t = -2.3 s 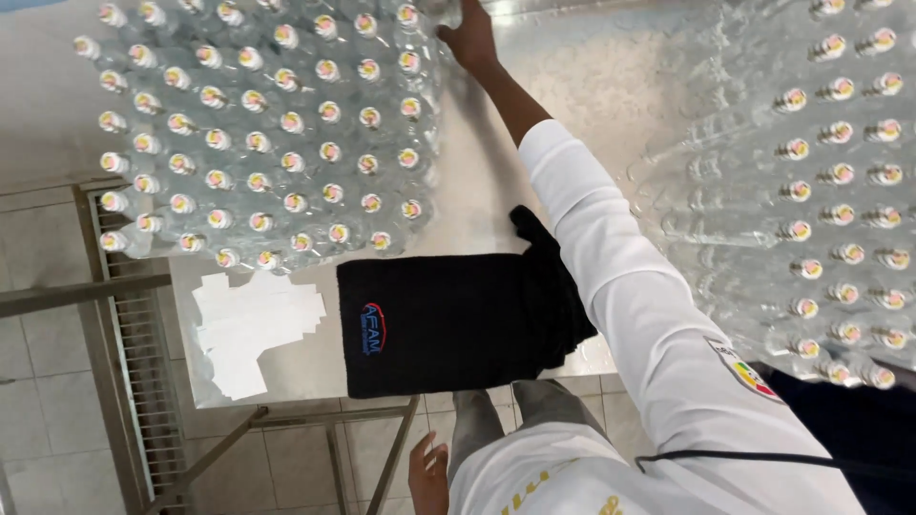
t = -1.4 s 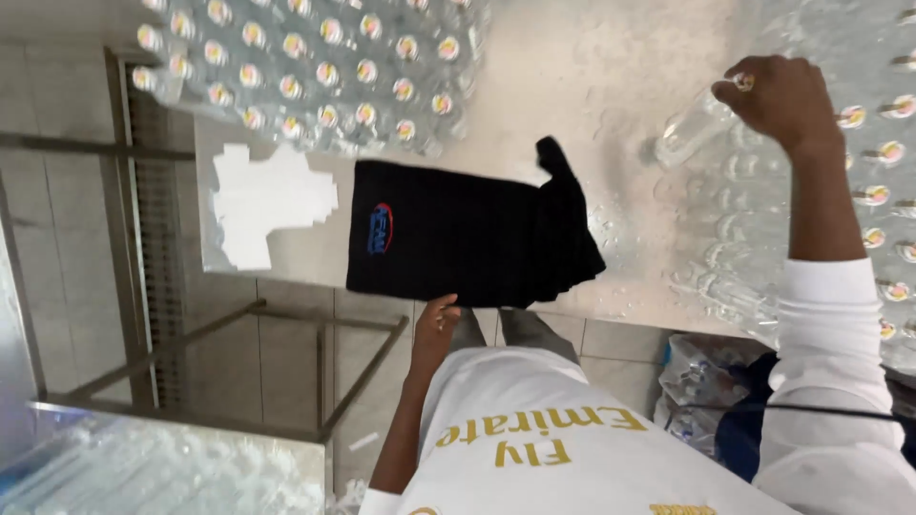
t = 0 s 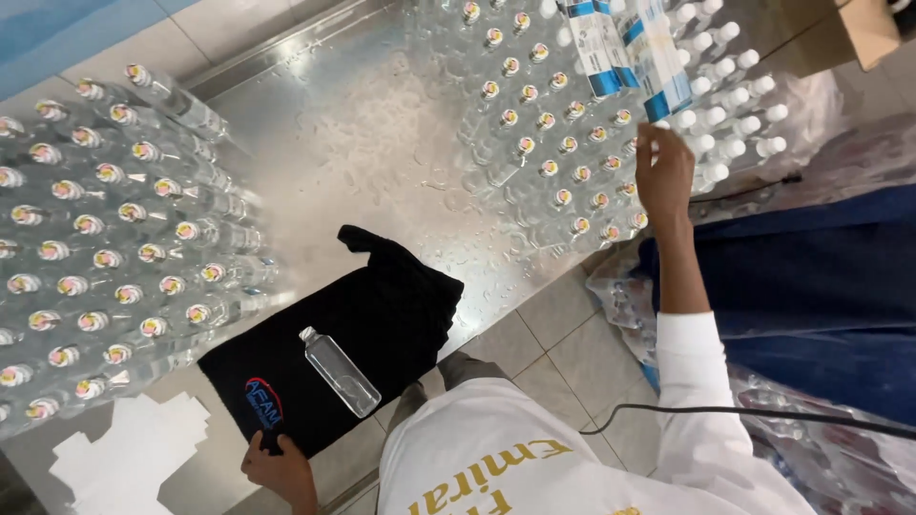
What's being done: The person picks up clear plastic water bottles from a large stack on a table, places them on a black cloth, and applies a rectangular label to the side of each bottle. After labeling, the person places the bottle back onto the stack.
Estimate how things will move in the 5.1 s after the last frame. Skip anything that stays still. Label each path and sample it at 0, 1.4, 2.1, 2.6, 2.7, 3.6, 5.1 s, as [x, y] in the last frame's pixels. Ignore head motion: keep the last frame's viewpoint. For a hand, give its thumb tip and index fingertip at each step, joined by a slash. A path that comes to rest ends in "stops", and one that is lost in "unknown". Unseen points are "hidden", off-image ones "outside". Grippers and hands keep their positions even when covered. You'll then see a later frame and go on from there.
blue and white rectangular label: hidden [322, 384] [338, 424] [277, 433] [297, 435] [306, 471] [200, 463]
left hand: [278, 437]/[257, 433] [285, 400]/[286, 390] [324, 435]/[337, 426] [254, 433]/[254, 418] [273, 430]/[275, 411] [269, 450]/[282, 425] [195, 474]/[201, 450]
right hand: [643, 135]/[636, 126] [384, 382]/[384, 357] [331, 418]/[333, 410] [345, 433]/[348, 427] [322, 416]/[327, 408] [285, 465]/[281, 455] [228, 432]/[210, 434]

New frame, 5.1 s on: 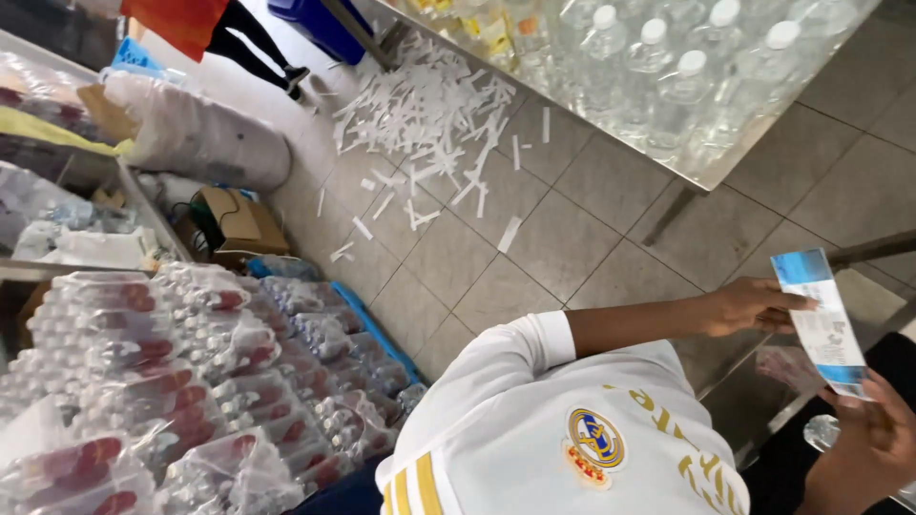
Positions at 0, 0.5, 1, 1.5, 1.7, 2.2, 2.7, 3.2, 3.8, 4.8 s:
clear plastic water bottle: [822, 432] [822, 432] [822, 432] [822, 432] [822, 432] [822, 432] [822, 432] [832, 446] [858, 424] outside
blue and white rectangular label: [822, 323] [851, 446] [781, 467] [746, 432] [750, 429] [745, 424] [734, 419] [773, 440] [822, 457] outside
left hand: [812, 306]/[817, 307] [831, 429]/[844, 418] [773, 442]/[770, 426] [737, 410]/[733, 394] [740, 409]/[733, 399] [739, 402]/[734, 393] [730, 398]/[724, 389] [749, 413]/[747, 401] [898, 431]/[894, 385] outside
right hand: [845, 394]/[865, 385] [786, 470]/[818, 470] [788, 487]/[769, 483] [757, 451]/[745, 452] [766, 447]/[753, 449] [754, 439]/[745, 441] [745, 437]/[740, 442] [770, 437]/[767, 438] [797, 496]/outside outside

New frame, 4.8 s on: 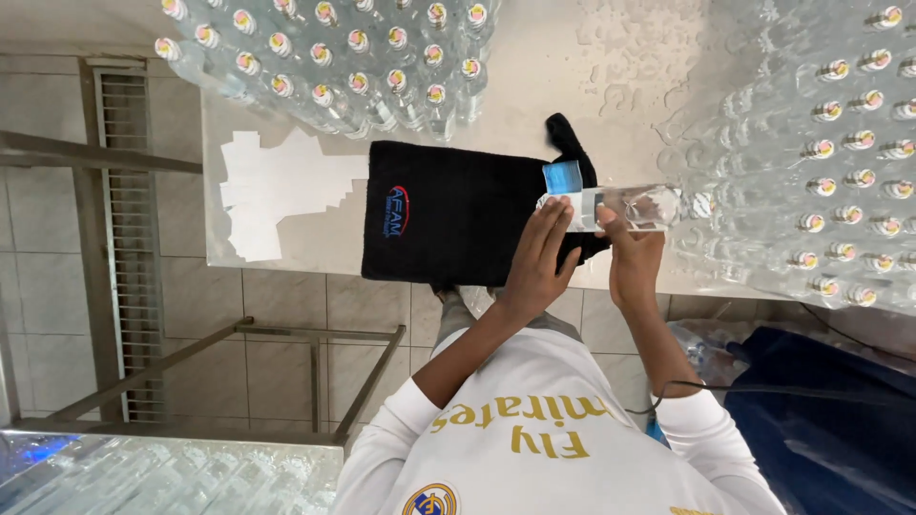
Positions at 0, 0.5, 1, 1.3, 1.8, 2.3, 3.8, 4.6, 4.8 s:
clear plastic water bottle: [627, 209] [585, 87] outside outside hidden hidden hidden hidden hidden
blue and white rectangular label: [571, 200] [563, 124] hidden hidden hidden hidden hidden hidden hidden
clear plastic water bottle: hidden hidden hidden hidden [768, 78] [553, 210] [432, 207] stops
blue and white rectangular label: hidden hidden hidden hidden hidden hidden [864, 101] [478, 250] [466, 261]
left hand: [580, 245]/[572, 206] [513, 219]/[485, 196] [475, 298]/[457, 286] [467, 288]/[455, 276] [481, 282]/[468, 270] [530, 253]/[513, 227] [519, 208]/[511, 191] [440, 246]/[449, 233] [441, 255]/[452, 244]
right hand: [603, 227]/[618, 213] [571, 113]/[583, 84] outside outside [785, 64]/[800, 64] [559, 154]/[581, 166] [904, 153]/[886, 156] [446, 256]/[452, 225] [448, 262]/[450, 242]

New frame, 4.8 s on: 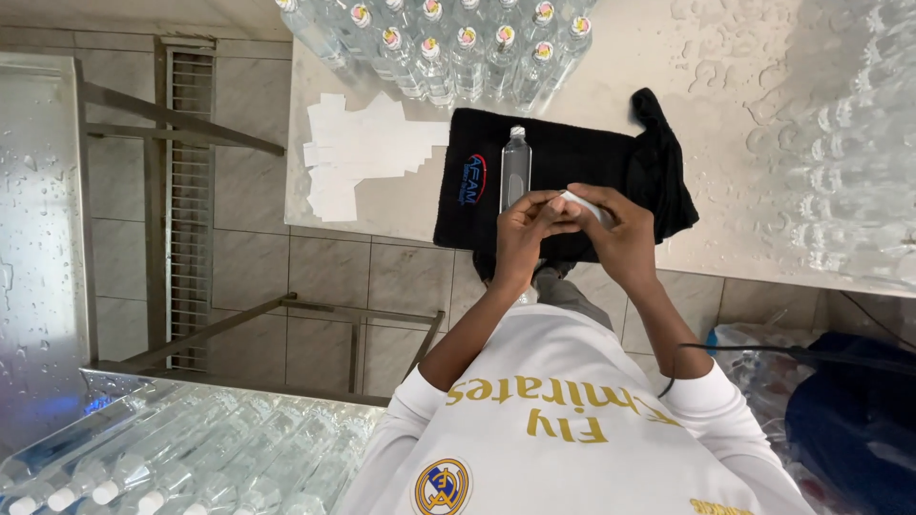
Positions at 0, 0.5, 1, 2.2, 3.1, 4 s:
blue and white rectangular label: [584, 207] [507, 197] [554, 224] [549, 232] [573, 149] [523, 204]
left hand: [558, 201]/[566, 193] [483, 179]/[482, 177] [555, 212]/[547, 191] [538, 188]/[563, 186] [452, 167]/[470, 174] [514, 204]/[510, 212]
right hand: [567, 207]/[570, 187] [572, 273]/[575, 271] [566, 207]/[561, 201] [546, 200]/[541, 197] [582, 199]/[575, 201] [545, 207]/[547, 207]

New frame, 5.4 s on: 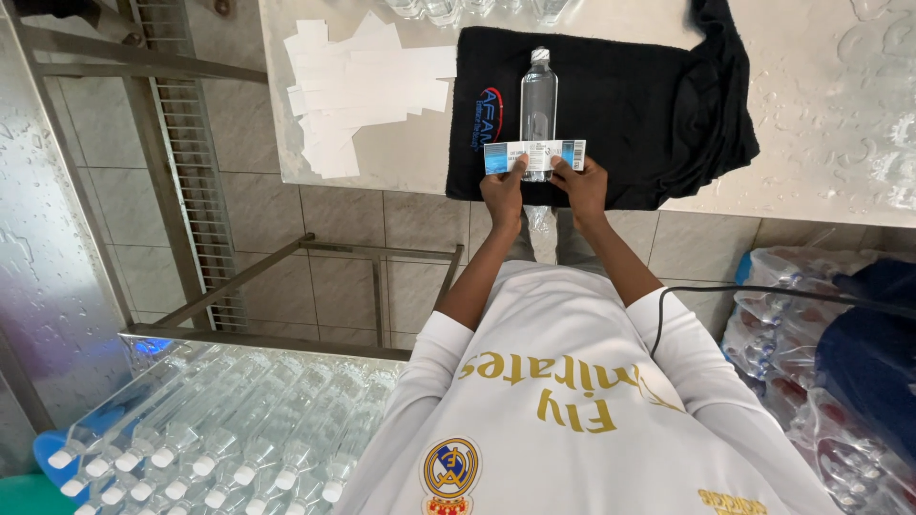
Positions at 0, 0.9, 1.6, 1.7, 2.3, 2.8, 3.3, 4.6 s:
clear plastic water bottle: [538, 113] [524, 148] [573, 152] [588, 154] [681, 142] [701, 11] outside outside
blue and white rectangular label: [534, 156] [559, 176] [584, 213] [589, 203] [619, 137] [656, 40] hidden hidden
left hand: [527, 153]/[523, 169] [531, 135]/[506, 111] [604, 154]/[558, 125] [618, 172]/[579, 129] [626, 162]/[618, 120] [598, 137]/[574, 103] [602, 164]/[576, 150] [493, 216]/[502, 241]
right hand: [552, 155]/[558, 157] [568, 196]/[593, 137] [580, 201]/[580, 169] [588, 209]/[605, 155] [632, 147]/[656, 115] [669, 42]/outside outside [648, 36]/[676, 87]

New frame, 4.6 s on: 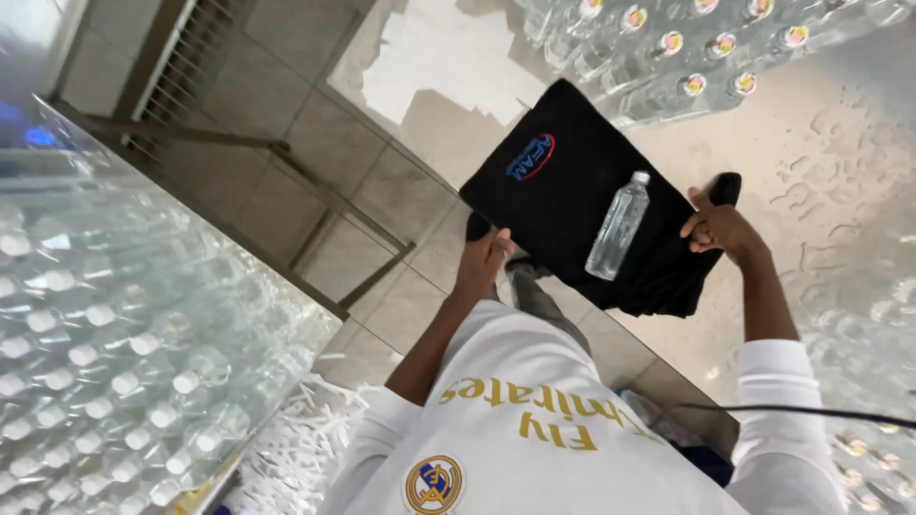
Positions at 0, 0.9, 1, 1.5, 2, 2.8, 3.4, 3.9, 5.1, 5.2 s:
clear plastic water bottle: [617, 226] [551, 184] [557, 185] [587, 190] [599, 197] [589, 192] stops
blue and white rectangular label: hidden hidden hidden outside outside outside [624, 238] [611, 261] [603, 250] [616, 243]
left hand: [506, 236]/[500, 260] [560, 226]/[539, 171] [566, 210]/[547, 168] [593, 215]/[598, 158] [593, 222]/[589, 180] [689, 256]/[687, 238] [596, 212]/[598, 196] [593, 230]/[594, 233] [605, 228]/[603, 204] [589, 222]/[599, 216]
right hand: [690, 187]/[684, 235] [593, 239]/[601, 233] [617, 260]/[627, 253] [890, 406]/[898, 392] outside outside [618, 257]/[650, 240] [588, 249]/[602, 229] [616, 247]/[613, 239] [627, 242]/[620, 238]

